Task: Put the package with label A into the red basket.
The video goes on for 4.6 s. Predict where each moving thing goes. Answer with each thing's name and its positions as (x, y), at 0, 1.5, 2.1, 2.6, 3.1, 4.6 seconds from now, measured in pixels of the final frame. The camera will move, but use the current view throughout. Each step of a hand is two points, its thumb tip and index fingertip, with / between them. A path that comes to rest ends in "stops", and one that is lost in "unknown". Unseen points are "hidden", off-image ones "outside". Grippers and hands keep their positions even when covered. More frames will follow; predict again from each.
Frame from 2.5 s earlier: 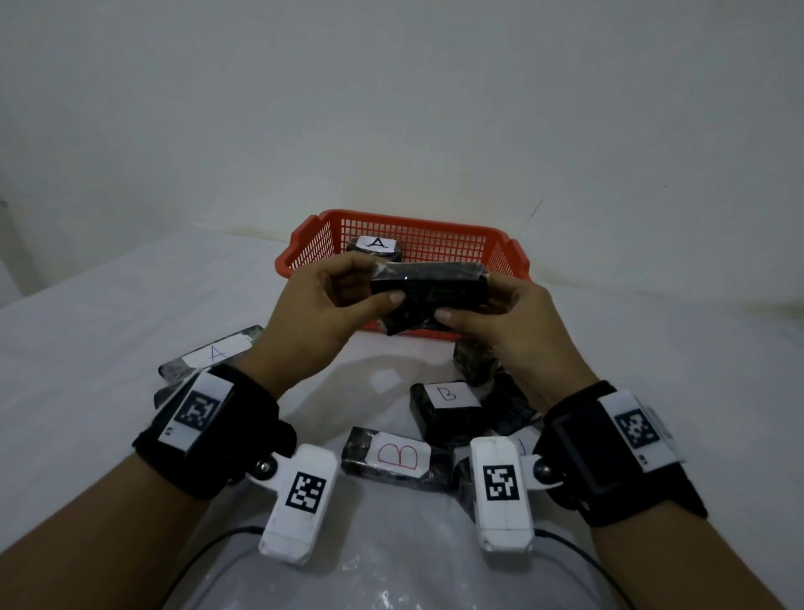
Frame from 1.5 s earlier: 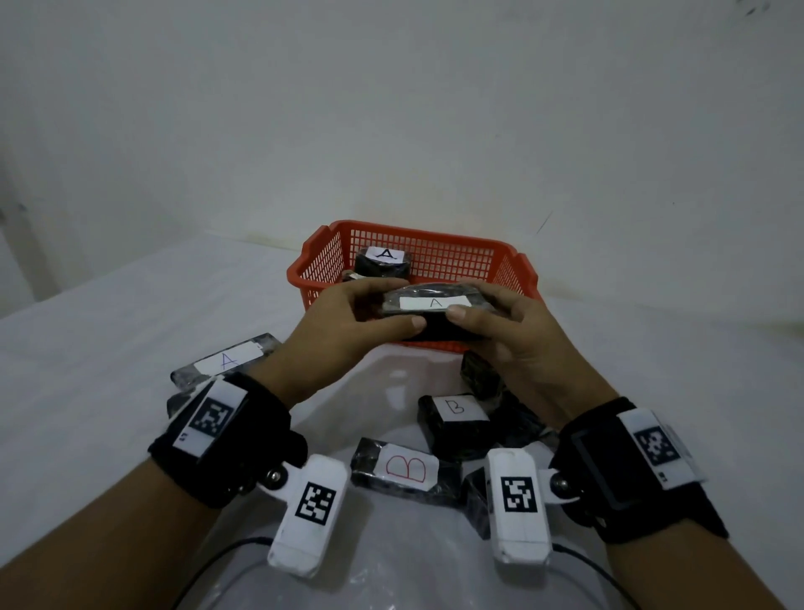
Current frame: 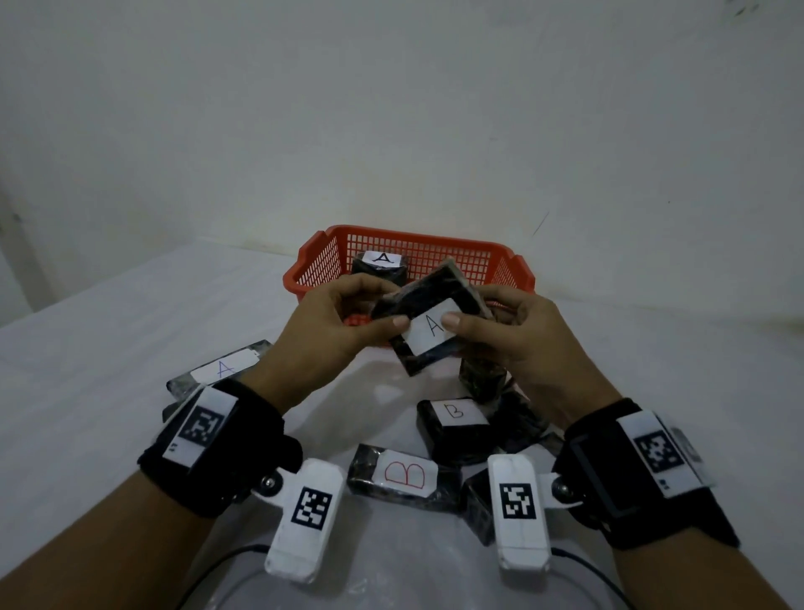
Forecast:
square black package with label A: (432, 318) (428, 314) (416, 297) (429, 308) (422, 305) (466, 225)
left hand: (402, 321)/(401, 298) (424, 343)/(407, 275) (401, 320)/(401, 279) (423, 318)/(412, 281) (415, 320)/(400, 270) (442, 221)/(438, 227)
right hand: (449, 319)/(451, 297) (448, 317)/(448, 282) (452, 303)/(445, 290) (451, 315)/(453, 290) (443, 334)/(447, 283) (473, 227)/(483, 236)

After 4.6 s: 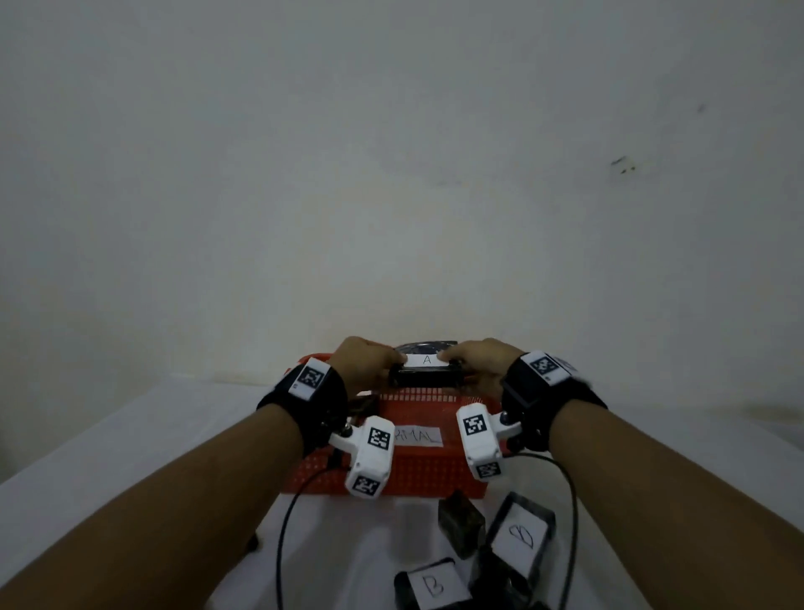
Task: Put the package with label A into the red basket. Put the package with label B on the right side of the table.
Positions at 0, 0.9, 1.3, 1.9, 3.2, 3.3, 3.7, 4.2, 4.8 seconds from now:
square black package with label A: (426, 365) hidden hidden (415, 408) stops
thick dark package with black B label: (518, 542) (518, 542) (518, 542) (518, 542) (507, 515) (506, 515) (516, 506) (486, 445) (442, 451)

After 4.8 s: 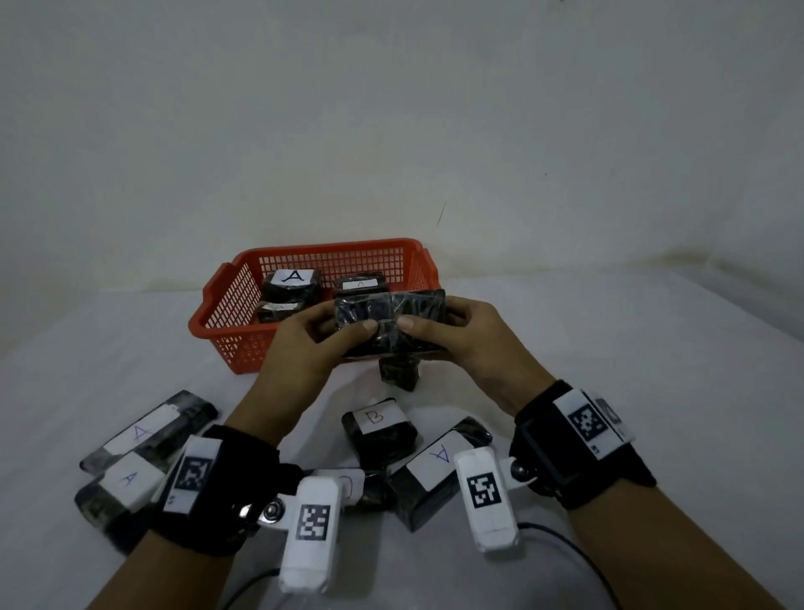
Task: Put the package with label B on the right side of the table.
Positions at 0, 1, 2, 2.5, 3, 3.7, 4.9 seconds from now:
thick dark package with black B label: (389, 323) (393, 316) (400, 331) (400, 327) (408, 340) (410, 335) (418, 337)
left hand: (369, 323)/(372, 304) (376, 354)/(363, 302) (377, 350)/(378, 313) (384, 367)/(371, 310) (386, 352)/(388, 329) (377, 353)/(383, 325) (388, 355)/(402, 327)
right hand: (405, 322)/(404, 308) (417, 331)/(409, 319) (417, 353)/(412, 323) (429, 330)/(406, 331) (420, 337)/(411, 335) (425, 340)/(421, 314) (419, 332)/(402, 326)

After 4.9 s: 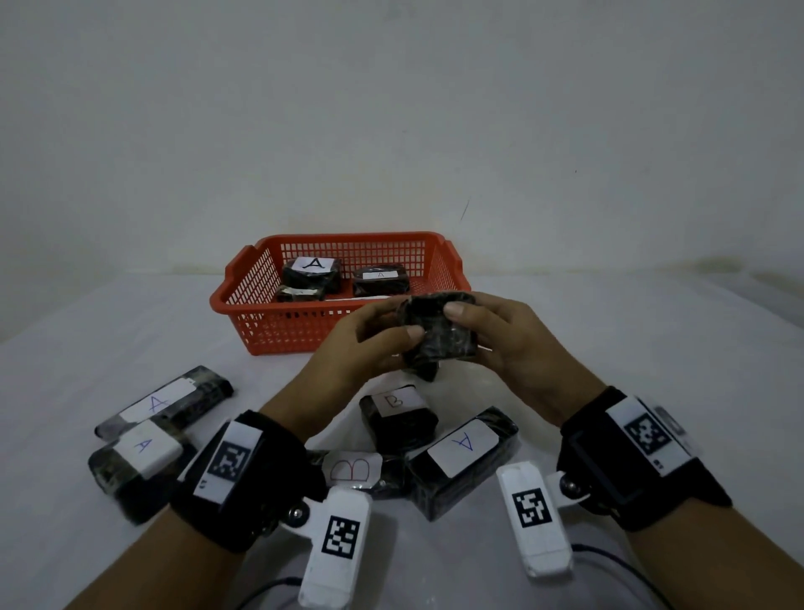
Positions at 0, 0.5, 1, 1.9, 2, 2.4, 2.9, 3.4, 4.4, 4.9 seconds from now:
thick dark package with black B label: (438, 328) (426, 329) (420, 330) (436, 323) (434, 324) (405, 314) (421, 317) (426, 324) (678, 271) (673, 300)
left hand: (414, 332)/(429, 306) (420, 345)/(400, 277) (408, 320)/(393, 270) (417, 324)/(432, 303) (415, 322)/(432, 305) (377, 302)/(413, 290) (374, 302)/(410, 294) (394, 306)/(410, 310) (646, 256)/(639, 266) (651, 284)/(637, 293)
right hand: (447, 310)/(428, 306) (437, 321)/(434, 287) (433, 329)/(440, 275) (444, 314)/(429, 302) (443, 314)/(429, 302) (438, 322)/(431, 293) (452, 318)/(442, 305) (467, 305)/(446, 318) (700, 256)/(692, 266) (692, 286)/(691, 297)

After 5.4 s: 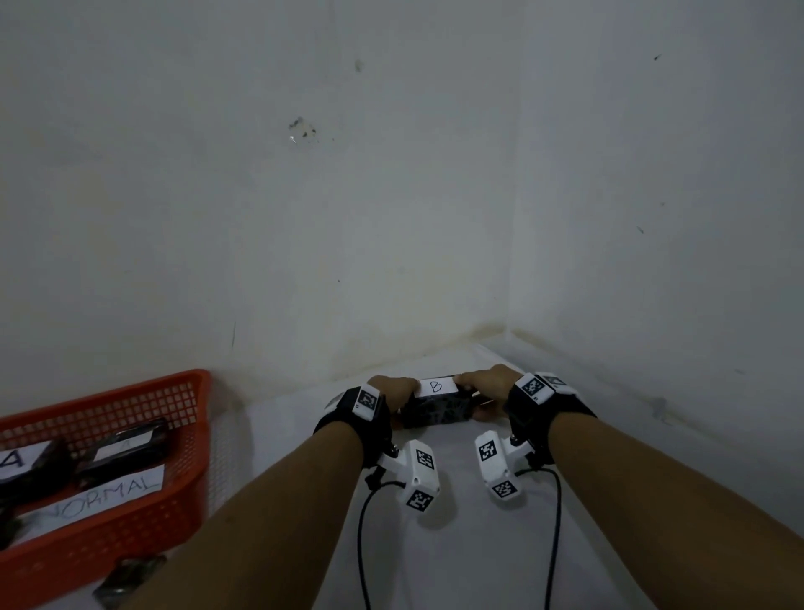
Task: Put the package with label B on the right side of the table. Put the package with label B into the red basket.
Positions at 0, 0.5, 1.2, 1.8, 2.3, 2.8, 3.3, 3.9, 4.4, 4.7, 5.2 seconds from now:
left hand: (417, 386)/(415, 400) (384, 398)/(348, 415) outside outside outside outside outside outside outside outside outside
right hand: (454, 383)/(462, 393) (410, 395)/(436, 352) outside outside outside outside (1, 599)/(23, 563) outside/(20, 590) outside/(24, 586) outside/(34, 583) outside/(42, 577)

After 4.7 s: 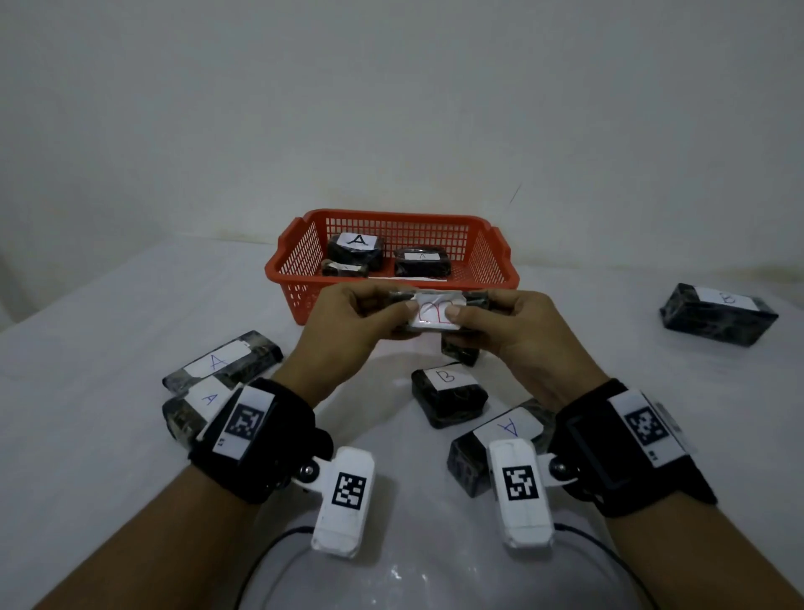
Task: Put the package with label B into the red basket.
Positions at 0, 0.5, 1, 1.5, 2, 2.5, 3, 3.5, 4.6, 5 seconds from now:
left hand: (408, 304)/(417, 292) (411, 314)/(416, 291) (424, 314)/(425, 288) (413, 321)/(416, 286) (412, 316)/(417, 293) (417, 319)/(419, 298) (420, 320)/(417, 294) (434, 320)/(440, 295) (413, 300)/(414, 270) (440, 302)/(436, 270)
right hand: (452, 311)/(448, 298) (456, 311)/(451, 297) (464, 301)/(455, 295) (451, 316)/(447, 295) (458, 311)/(450, 302) (458, 306)/(458, 287) (464, 295)/(435, 288) (445, 312)/(432, 297) (447, 293)/(436, 291) (463, 295)/(439, 294)

